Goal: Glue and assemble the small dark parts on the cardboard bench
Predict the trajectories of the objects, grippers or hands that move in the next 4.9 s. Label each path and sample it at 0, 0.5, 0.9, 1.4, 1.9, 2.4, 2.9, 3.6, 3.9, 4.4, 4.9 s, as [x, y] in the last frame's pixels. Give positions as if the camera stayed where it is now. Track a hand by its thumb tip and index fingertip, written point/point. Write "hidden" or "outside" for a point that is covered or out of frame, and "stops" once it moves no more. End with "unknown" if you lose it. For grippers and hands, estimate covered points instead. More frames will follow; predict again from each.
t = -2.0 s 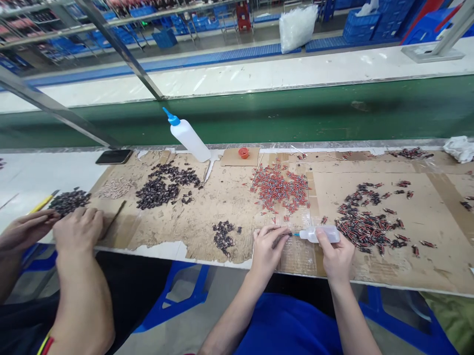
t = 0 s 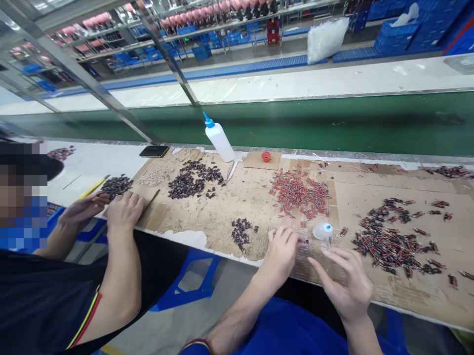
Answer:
small glue bottle with blue nozzle: [323, 231] [323, 231] [323, 231] [323, 231] [323, 231] [323, 231] [339, 241] [340, 247] [338, 247] [338, 247] [346, 238]
small dark plastic part: [306, 241] [306, 241] [307, 245] [316, 252] [319, 256] hidden hidden hidden hidden hidden hidden
small dark plastic part: hidden hidden hidden hidden hidden hidden [295, 242] [307, 244] stops
tiny red circuit board: hidden [328, 248] [322, 245] [319, 250] [320, 256] hidden hidden hidden hidden hidden hidden
left hand: [299, 242]/[302, 243] [303, 247]/[308, 242] [301, 244]/[309, 246] [312, 252]/[316, 254] [317, 259]/[319, 257] [257, 230]/[258, 226] [290, 240]/[295, 243] [300, 246]/[304, 240] [300, 246]/[305, 242] [300, 246]/[304, 243] [300, 241]/[302, 237]
right hand: [313, 257]/[321, 250] [327, 257]/[324, 254] [321, 252]/[319, 252] [318, 256]/[316, 255] [322, 261]/[315, 251] [342, 248]/[352, 228] [325, 245]/[338, 243] [336, 245]/[336, 247] [333, 244]/[335, 249] [334, 244]/[335, 249] [337, 244]/[355, 246]

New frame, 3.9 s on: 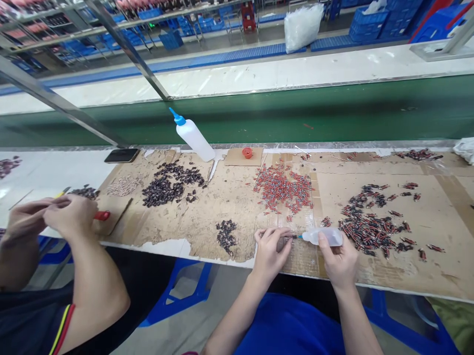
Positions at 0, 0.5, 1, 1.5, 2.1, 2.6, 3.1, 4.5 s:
small glue bottle with blue nozzle: [323, 237] [323, 237] [330, 227] [308, 222] stops
small dark plastic part: [294, 237] [294, 236] [293, 236] [293, 236] [293, 236] [293, 236] [300, 243] [314, 252]
tiny red circuit board: hidden hidden hidden hidden [291, 228] [309, 241] [307, 243] [316, 251]
left hand: [288, 239]/[292, 235] [288, 239]/[291, 236] [288, 234]/[289, 231] [285, 220]/[287, 221] [292, 229]/[295, 235] [291, 240]/[294, 234] [297, 244]/[302, 244] [311, 254]/[309, 246]
right hand: [318, 234]/[321, 238] [319, 234]/[321, 239] [322, 234]/[338, 233] [300, 229]/[322, 218] [305, 248]/[309, 241] [312, 245]/[309, 244] [310, 250]/[310, 244] [318, 256]/[315, 252]

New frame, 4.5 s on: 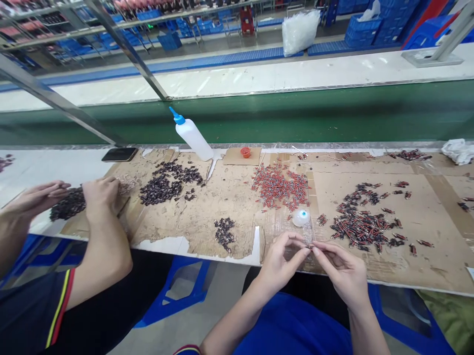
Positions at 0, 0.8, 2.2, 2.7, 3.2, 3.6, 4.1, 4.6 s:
small glue bottle with blue nozzle: [301, 217] [301, 217] [317, 232] [317, 231] [334, 228] [310, 216] stops
tiny red circuit board: hidden hidden hidden hidden hidden hidden [275, 218] [309, 232]
left hand: [307, 249]/[306, 242] [242, 221]/[252, 222] [286, 238]/[289, 233] [286, 238]/[288, 233] [287, 238]/[289, 234] [263, 215]/[268, 212] [268, 219]/[278, 220] [293, 240]/[295, 232]
right hand: [314, 251]/[311, 247] [307, 228]/[321, 208] [311, 230]/[314, 234] [312, 230]/[313, 233] [328, 226]/[330, 227] [303, 221]/[317, 212] [302, 224]/[328, 206] [310, 238]/[305, 234]

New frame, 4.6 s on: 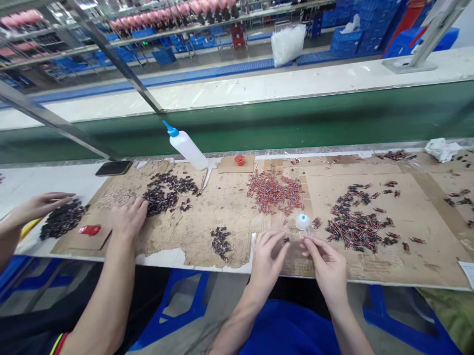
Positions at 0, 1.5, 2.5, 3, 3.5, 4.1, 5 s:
small dark plastic part: [286, 240] [296, 246] [301, 246] [303, 250] hidden hidden hidden
tiny red circuit board: [304, 236] [299, 244] [303, 245] [304, 249] hidden hidden hidden
pile of assembled black and red parts: [358, 224] [358, 224] [358, 224] [358, 224] [367, 226] [410, 220] [398, 214]
left hand: [289, 244]/[291, 236] [290, 243]/[297, 248] [297, 246]/[303, 247] [300, 252]/[303, 253] [291, 252]/[295, 243] [255, 245]/[254, 240] [221, 225]/[226, 223]
right hand: [305, 241]/[301, 238] [298, 247]/[297, 249] [305, 250]/[302, 253] [304, 254]/[302, 249] [320, 232]/[315, 219] [389, 210]/[382, 201] [297, 225]/[303, 212]

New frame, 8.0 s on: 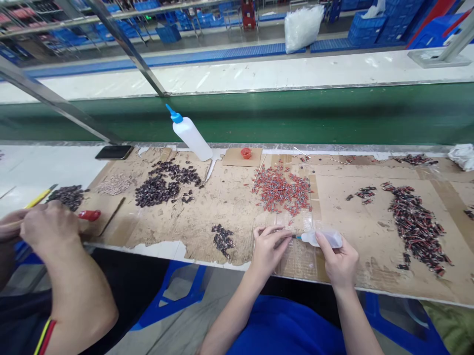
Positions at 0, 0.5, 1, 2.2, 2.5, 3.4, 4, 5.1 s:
small glue bottle with blue nozzle: [323, 239] [340, 225] [337, 228] [337, 228] [337, 228] [337, 228] [337, 228] [347, 245]
small dark plastic part: [294, 236] [293, 237] [293, 237] [296, 243] [299, 246] [302, 248] hidden hidden
left hand: [288, 238]/[293, 236] [290, 234]/[292, 232] [291, 229]/[295, 232] [289, 240]/[296, 243] [291, 242]/[299, 245] [296, 250]/[301, 248] [217, 224]/[222, 218] [287, 237]/[290, 236]
right hand: [316, 234]/[317, 238] [334, 232]/[347, 233] [317, 245]/[348, 239] [300, 244]/[298, 243] [302, 247]/[301, 247] [304, 253]/[303, 247] unknown

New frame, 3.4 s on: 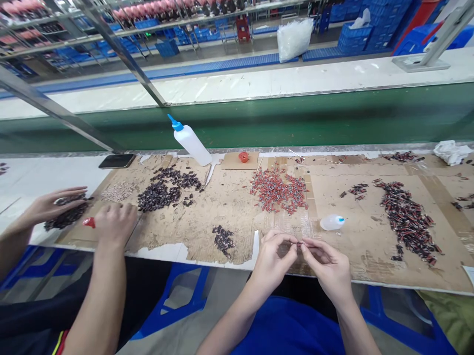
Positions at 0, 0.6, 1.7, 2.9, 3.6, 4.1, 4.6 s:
small glue bottle with blue nozzle: [332, 223] [332, 223] [341, 238] [320, 235] [333, 231] [343, 225] [343, 226]
left hand: [294, 246]/[298, 244] [217, 225]/[222, 219] [285, 235]/[288, 234] [283, 236]/[288, 233] [284, 236]/[288, 234] [264, 211]/[271, 214] [269, 215]/[273, 217]

